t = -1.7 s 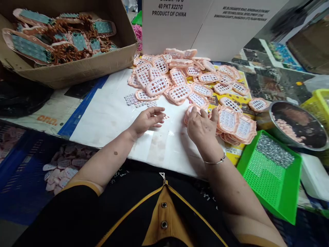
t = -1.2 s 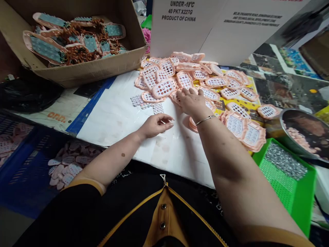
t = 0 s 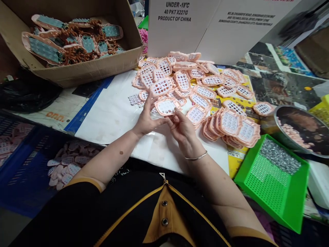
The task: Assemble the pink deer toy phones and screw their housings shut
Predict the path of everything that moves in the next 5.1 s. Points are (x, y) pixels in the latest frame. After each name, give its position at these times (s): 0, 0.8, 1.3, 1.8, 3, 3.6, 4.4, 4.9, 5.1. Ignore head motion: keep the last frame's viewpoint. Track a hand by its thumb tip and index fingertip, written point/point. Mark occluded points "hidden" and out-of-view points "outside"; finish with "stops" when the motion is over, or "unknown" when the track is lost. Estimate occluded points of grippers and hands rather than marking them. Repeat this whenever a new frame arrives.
pink toy phone shell: (167, 106) (163, 115) (142, 101) (154, 107) (157, 109) (155, 107) (140, 104) (149, 109) (150, 108)
white button keypad: (155, 106) (155, 106) (155, 106) hidden hidden hidden (169, 104) (169, 111) (169, 110)
left hand: (170, 122)/(158, 93) (158, 103)/(170, 114) (130, 88)/(147, 94) (148, 95)/(158, 103) (153, 101)/(161, 103) (145, 96)/(158, 104) (137, 92)/(148, 94) (149, 100)/(158, 103) (144, 98)/(159, 104)
right hand: (171, 109)/(174, 110) (168, 112)/(166, 113) (170, 119)/(167, 120) (167, 116)/(165, 114) (158, 127)/(151, 118) (160, 130)/(150, 116) (175, 104)/(171, 100) (172, 114)/(176, 105) (172, 114)/(173, 110)

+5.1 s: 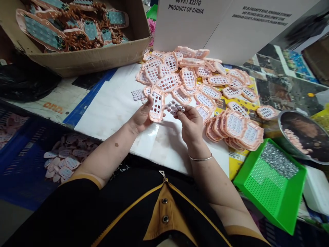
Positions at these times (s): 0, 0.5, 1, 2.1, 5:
pink toy phone shell: (157, 104) (157, 105) (164, 115) (202, 111) (204, 112)
white button keypad: (174, 108) (185, 106) (165, 115) hidden hidden
left hand: (150, 93)/(164, 100) (152, 94)/(164, 99) (162, 106)/(176, 106) (175, 115)/(171, 110) (217, 176)/(223, 159)
right hand: (177, 112)/(178, 107) (178, 111)/(174, 110) (170, 120)/(163, 110) (200, 115)/(197, 110) (272, 126)/(280, 130)

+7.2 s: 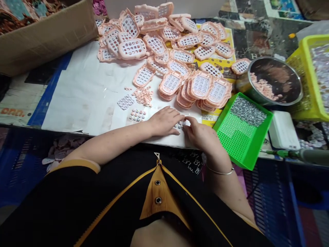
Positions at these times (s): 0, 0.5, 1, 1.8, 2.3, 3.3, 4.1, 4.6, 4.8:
pink toy phone shell: (143, 75) (143, 75) (143, 78) (128, 86) (127, 98) (121, 105) (112, 106) (116, 112) (118, 112)
white button keypad: (179, 125) (168, 122) (151, 117) stops
left hand: (178, 133)/(182, 118) (155, 126)/(155, 106) (142, 86)/(140, 74) (132, 98)/(119, 68) (134, 112)/(109, 83) (87, 88)/(127, 86) (84, 88)/(117, 92) (91, 93)/(123, 97) (93, 95)/(124, 97)
right hand: (184, 127)/(185, 120) (180, 119)/(179, 123) (145, 95)/(143, 98) (144, 86)/(142, 82) (146, 93)/(145, 90) (129, 116)/(124, 121) (126, 124)/(119, 114) (143, 102)/(142, 105) (146, 100)/(144, 89)

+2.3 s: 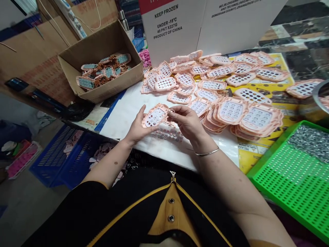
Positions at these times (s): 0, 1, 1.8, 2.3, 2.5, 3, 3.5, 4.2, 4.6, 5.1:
pink toy phone shell: (155, 117) (151, 121) (144, 122) (147, 126) (148, 127) (152, 126) (154, 129) (157, 128) (156, 128) (154, 129)
white button keypad: (175, 135) (175, 135) (175, 135) (175, 135) (175, 135) (178, 136) (145, 128) (147, 128) (148, 131) (148, 129)
left hand: (159, 128)/(145, 106) (131, 109)/(157, 108) (129, 108)/(149, 112) (133, 112)/(153, 115) (133, 113)/(154, 115) (136, 113)/(155, 115) (134, 119)/(154, 116) (139, 121)/(157, 118) unknown
right hand: (168, 114)/(170, 111) (155, 130)/(150, 134) (151, 136)/(147, 128) (170, 121)/(168, 123) (173, 119)/(171, 111) (177, 141)/(183, 135) (150, 133)/(148, 129) (146, 137)/(150, 135) (144, 138)/(149, 135) (150, 145)/(145, 135)

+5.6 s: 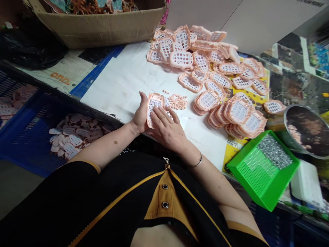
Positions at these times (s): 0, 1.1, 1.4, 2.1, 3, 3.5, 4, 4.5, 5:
pink toy phone shell: (155, 110) (154, 108) (157, 108) (216, 97) (214, 95) stops
pink toy phone shell: (190, 82) (190, 82) (190, 82) (190, 82) (190, 83) (184, 79) (170, 95) (152, 101) (154, 104)
white button keypad: (155, 108) (154, 107) (158, 106) hidden (214, 95) stops
white button keypad: (170, 117) (170, 117) (170, 117) (170, 117) (170, 117) (170, 117) (170, 117) (167, 116) (177, 100)
left hand: (142, 90)/(164, 93) (143, 88)/(165, 97) (147, 90)/(165, 96) (161, 97)/(166, 102) (183, 88)/(183, 86) (184, 66)/(171, 79) (173, 68)/(180, 83) (149, 78)/(162, 91) (150, 85)/(160, 93)
right hand: (148, 130)/(149, 112) (158, 131)/(154, 120) (150, 126)/(150, 111) (212, 96)/(206, 96) (179, 102)/(176, 101) (183, 93)/(192, 83) (179, 106)/(171, 107) (168, 123)/(175, 117) (179, 105)/(176, 104)

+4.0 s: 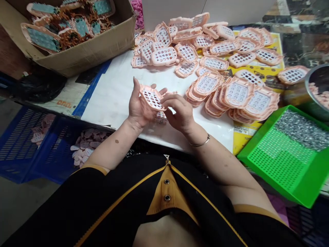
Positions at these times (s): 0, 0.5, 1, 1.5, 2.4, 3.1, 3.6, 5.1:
pink toy phone shell: (153, 97) (138, 107) (140, 109) (146, 112) (144, 111) (145, 105) (204, 75) (207, 76)
white button keypad: (161, 118) (159, 117) (157, 101) (146, 113) (144, 112) (145, 105) (204, 74) (207, 76)
left hand: (144, 73)/(161, 83) (127, 87)/(146, 95) (130, 93)/(146, 97) (138, 100)/(156, 103) (130, 95)/(150, 98) (128, 91)/(154, 98) (169, 66)/(167, 47) (135, 71)/(140, 58)
right hand: (162, 106)/(157, 109) (162, 123)/(168, 116) (163, 105)/(160, 105) (148, 127)/(145, 123) (164, 102)/(161, 103) (153, 119)/(148, 117) (197, 84)/(190, 85) (165, 106)/(156, 103)

